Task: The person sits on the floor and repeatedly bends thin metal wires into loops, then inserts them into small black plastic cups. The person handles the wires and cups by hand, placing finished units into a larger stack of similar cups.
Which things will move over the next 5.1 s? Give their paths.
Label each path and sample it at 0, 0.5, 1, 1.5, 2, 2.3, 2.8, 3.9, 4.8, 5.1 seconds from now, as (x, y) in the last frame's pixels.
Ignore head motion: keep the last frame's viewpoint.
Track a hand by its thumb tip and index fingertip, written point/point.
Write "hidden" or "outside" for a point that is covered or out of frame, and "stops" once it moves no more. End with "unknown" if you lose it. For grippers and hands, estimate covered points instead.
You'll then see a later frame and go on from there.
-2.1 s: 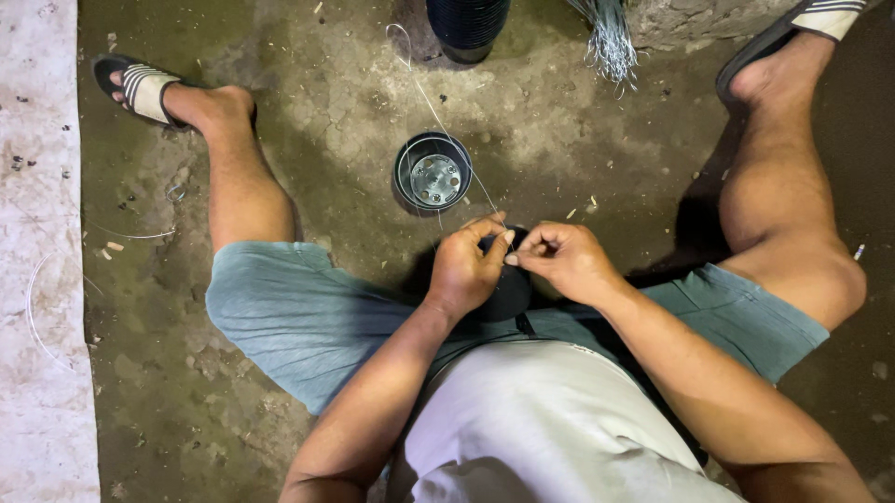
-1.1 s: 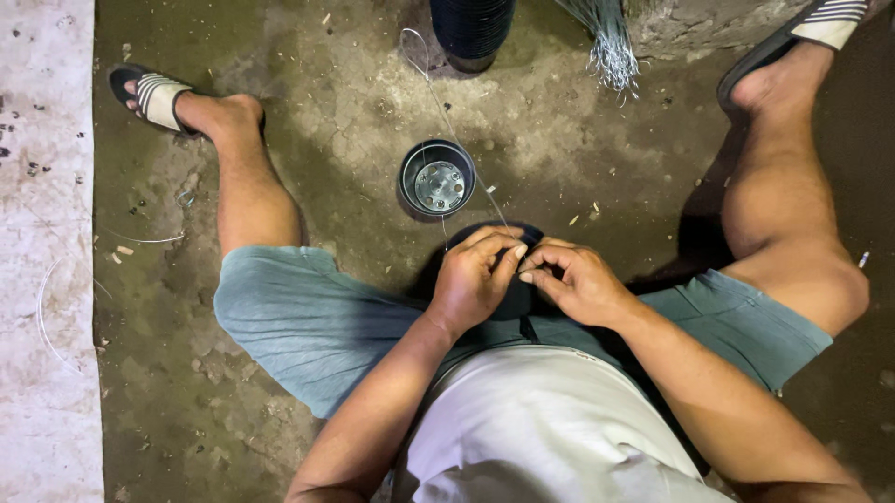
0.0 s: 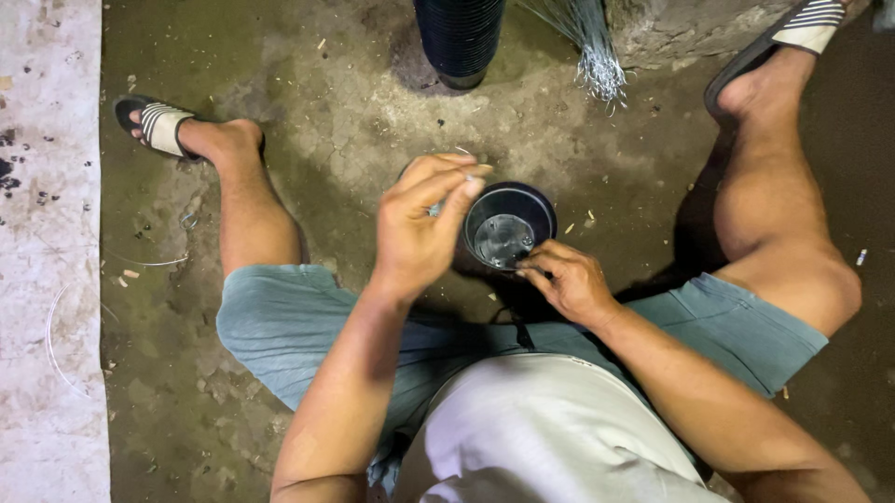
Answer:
black plastic cup: (509, 226) (501, 231) (498, 228) (496, 231) (517, 169) outside outside outside stops
hooked wire hanger: (480, 189) (538, 170) (469, 133) (457, 114) (438, 68) outside hidden hidden hidden hidden
left hand: (476, 182)/(482, 168) (528, 185)/(532, 167) (469, 148)/(474, 123) (460, 121)/(467, 99) (439, 136)/(375, 62) (437, 211)/(396, 165) (459, 243)/(431, 205) (457, 256)/(456, 237) stops
right hand: (523, 273)/(522, 263) (524, 283)/(527, 242) (518, 282)/(515, 271) (515, 287)/(514, 273) (545, 242)/(527, 220) (575, 49)/(571, 31) outside (625, 141)/(625, 139) (605, 116)/(613, 110) (635, 118)/(636, 116)

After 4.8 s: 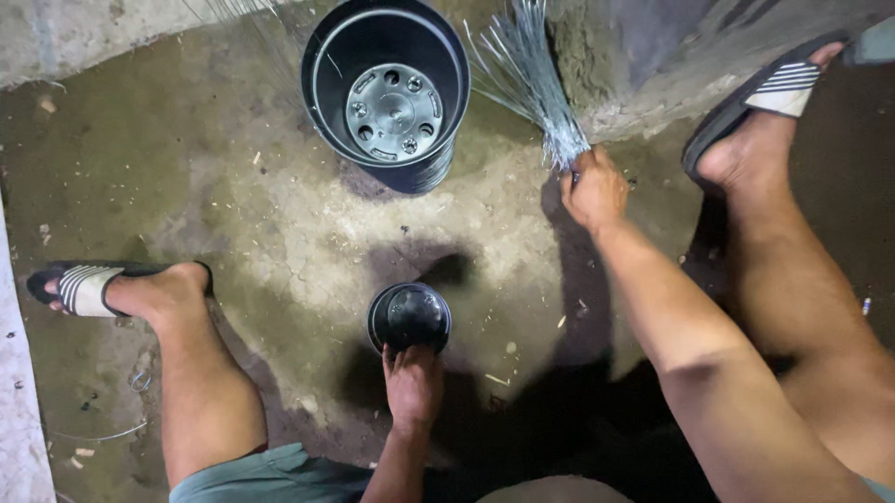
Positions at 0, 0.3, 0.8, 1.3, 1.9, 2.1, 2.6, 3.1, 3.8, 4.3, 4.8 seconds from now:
hooked wire hanger: hidden hidden hidden hidden (586, 166) (590, 167) (614, 319) (428, 352) (452, 402) (369, 399) (378, 385)
left hand: (438, 356)/(432, 346) (438, 355)/(429, 340) (444, 357)/(423, 325) (446, 359)/(425, 326) (443, 363)/(424, 329) (442, 358)/(423, 328) (482, 372)/(472, 345) (459, 414)/(471, 396) (480, 449)/(492, 420) (485, 471)/(500, 461) (489, 462)/(499, 450)
right hand: (570, 177)/(578, 169) (602, 167)/(602, 166) (612, 180)/(608, 178) (588, 170)/(580, 176) (600, 170)/(598, 171) (601, 198)/(610, 203) (636, 358)/(637, 374) (496, 443)/(509, 458) (523, 455)/(531, 481) (526, 464)/(540, 494) (521, 454)/(531, 474)

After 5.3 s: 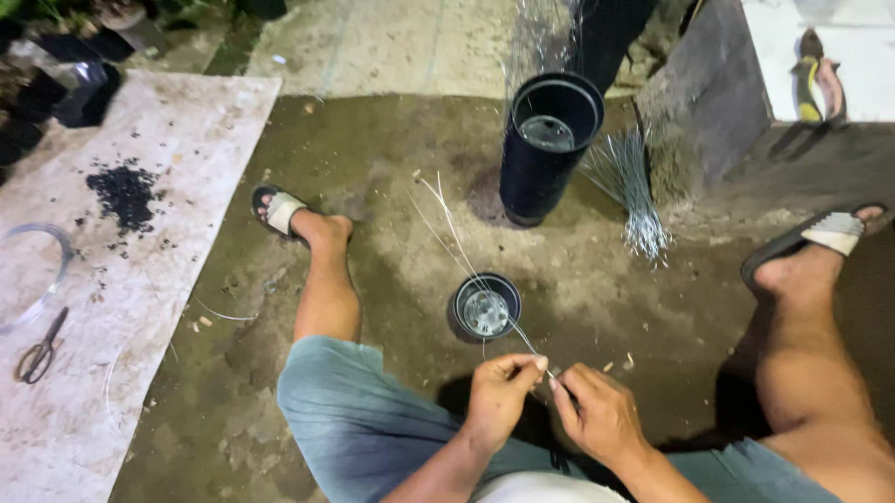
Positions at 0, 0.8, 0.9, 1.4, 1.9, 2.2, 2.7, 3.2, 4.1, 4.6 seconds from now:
hooked wire hanger: (482, 286) (494, 319) (495, 317) (490, 256) (602, 323) (519, 356) (551, 349) (536, 359) (612, 319) (567, 355)
left hand: (539, 362)/(545, 365) (444, 256)/(455, 250) (447, 252)/(456, 246) (486, 253)/(494, 247) (596, 331)/(602, 332) (602, 330)/(602, 320) (603, 347)/(604, 340) (600, 356)/(602, 345) (566, 354)/(569, 343) (548, 358)/(550, 352)
right hand: (554, 384)/(563, 387) (553, 411)/(559, 410) (552, 413)/(558, 412) (557, 409)/(551, 382) (621, 314)/(615, 313) (624, 313)/(623, 323) (627, 346)/(622, 338) (621, 356)/(619, 346) (672, 295)/(676, 288) (585, 365)/(585, 344)

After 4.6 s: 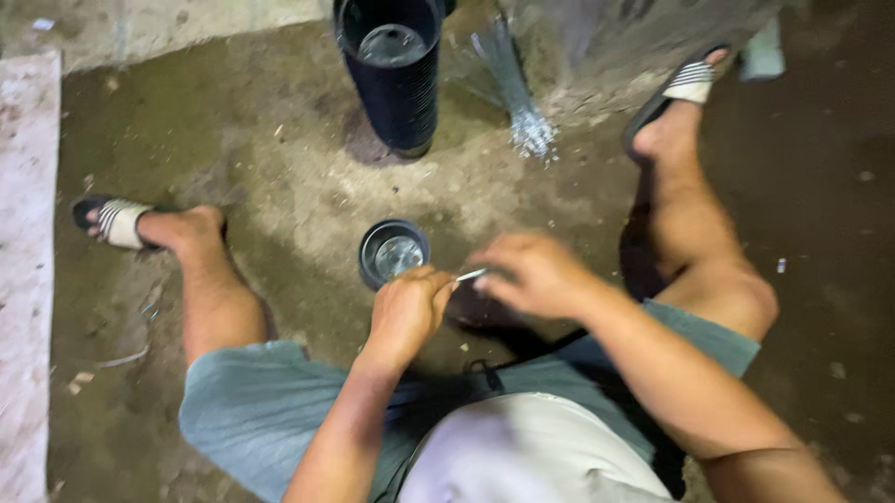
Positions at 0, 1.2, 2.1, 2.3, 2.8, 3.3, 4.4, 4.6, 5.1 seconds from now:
hooked wire hanger: (467, 277) (445, 253) (462, 266) (463, 270) (469, 270) (471, 253) (460, 257) (463, 257) (458, 234)
left hand: (450, 286)/(452, 279) (439, 259)/(435, 234) (438, 251)/(439, 227) (436, 251)/(441, 229) (443, 252)/(440, 225) (445, 244)/(443, 228) (445, 220)/(447, 201) (446, 223)/(449, 208) (448, 204)/(446, 191)
right hand: (485, 282)/(480, 261) (469, 267)/(469, 267) (466, 249)/(468, 257) (467, 244)/(468, 254) (464, 261)/(460, 253) (475, 246)/(470, 239) (471, 239)/(466, 231) (472, 233)/(470, 235) (488, 210)/(484, 222)

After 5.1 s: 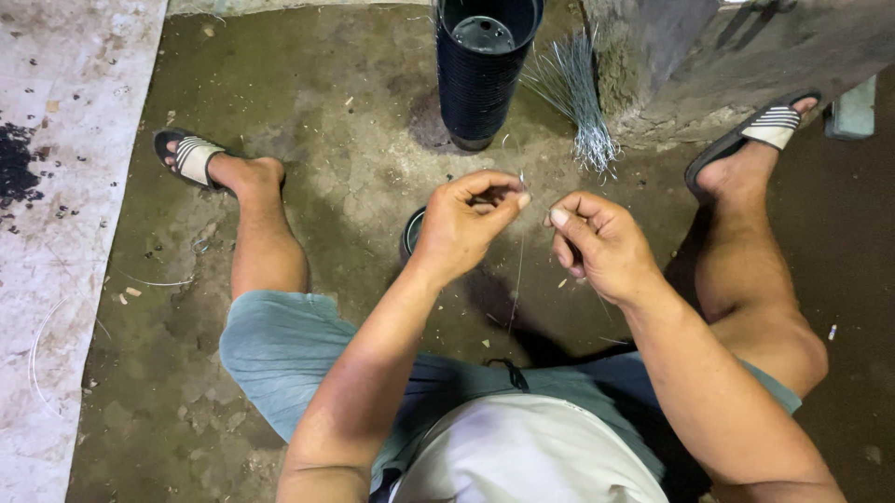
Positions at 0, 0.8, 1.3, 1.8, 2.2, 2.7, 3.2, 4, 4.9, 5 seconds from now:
black plastic cup: (414, 233) (414, 233) (414, 233) (440, 232) (493, 272) (497, 284) (498, 284) (486, 282) (496, 285) (495, 285)
hooked wire hanger: (523, 231) (492, 229) (492, 205) (605, 217) (585, 187) (484, 179) (487, 174) (442, 246) (422, 266) (445, 258)
left hand: (523, 200)/(523, 187) (457, 168)/(466, 156) (418, 192)/(428, 166) (448, 273)/(450, 269) (481, 286)/(482, 275) (500, 300)/(505, 280) (501, 301)/(506, 280) (506, 306)/(505, 290) stops
right hand: (557, 214)/(550, 225) (539, 316)/(536, 313) (547, 314)/(544, 312) (582, 311)/(576, 299) (556, 283)/(556, 262) (522, 288)/(518, 266) (525, 287)/(521, 267) (512, 292)/(512, 279) stops

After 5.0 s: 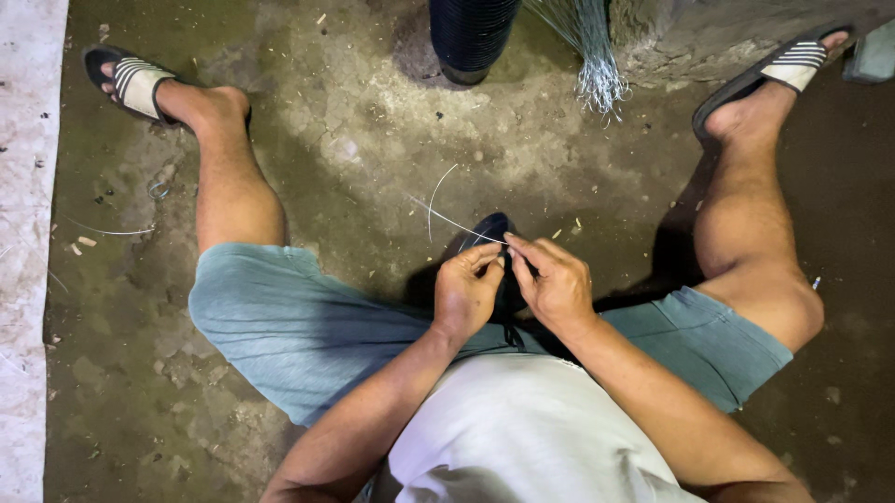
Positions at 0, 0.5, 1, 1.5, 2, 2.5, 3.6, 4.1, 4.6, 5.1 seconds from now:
black plastic cup: (498, 260) (502, 267) (508, 280) (508, 280) (506, 270) (503, 274) (508, 296) (502, 288) (502, 287) (506, 293)
hooked wire hanger: (431, 211) (414, 199) (482, 189) (464, 160) (482, 169) (472, 161) (517, 177) (524, 152) (510, 161) (521, 155)
left hand: (501, 262)/(501, 250) (497, 255)/(500, 252) (501, 265)/(505, 262) (510, 266)/(514, 262) (520, 282)/(519, 278) (512, 283)/(517, 279) (513, 275)/(502, 255) (511, 273)/(512, 262) (507, 261)/(509, 264) (519, 267)/(516, 263)
right hand: (510, 253)/(508, 237) (508, 260)/(504, 245) (517, 272)/(517, 261) (515, 278)/(520, 259) (522, 288)/(529, 274) (522, 288)/(526, 279) (522, 277)/(519, 266) (519, 271)/(522, 272) (523, 283)/(524, 280) (512, 276)/(524, 267)

